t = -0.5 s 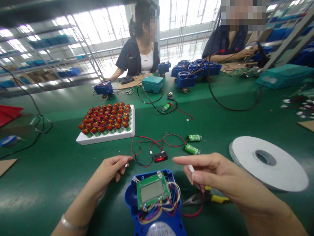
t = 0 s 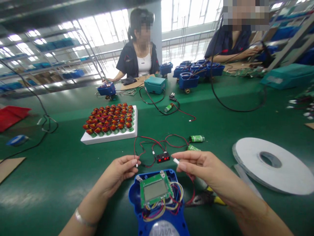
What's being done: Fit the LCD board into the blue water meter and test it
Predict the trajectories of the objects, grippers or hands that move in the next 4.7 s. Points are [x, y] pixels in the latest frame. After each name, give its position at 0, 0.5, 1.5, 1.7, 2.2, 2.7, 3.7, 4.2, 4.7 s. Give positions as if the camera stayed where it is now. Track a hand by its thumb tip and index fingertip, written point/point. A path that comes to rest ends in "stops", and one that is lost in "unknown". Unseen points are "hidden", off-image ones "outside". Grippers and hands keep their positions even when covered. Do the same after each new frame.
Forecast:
red meter wire with white socket: [191, 180] [184, 175] [174, 172] [173, 172] [172, 173] [173, 174] [169, 171] stops
left hand: [139, 161]/[139, 159] [152, 157]/[151, 154] [154, 155]/[152, 149] [155, 155]/[152, 150] [159, 156]/[151, 154] [159, 159]/[153, 156] [142, 170]/[150, 169] [143, 184]/[149, 180] [143, 184]/[147, 183]
right hand: [175, 164]/[171, 158] [168, 161]/[165, 162] [159, 164]/[165, 171] [159, 163]/[162, 170] [159, 165]/[165, 174] [159, 164]/[165, 175] [168, 175]/[164, 173] [167, 177]/[168, 174] [167, 177]/[169, 176]

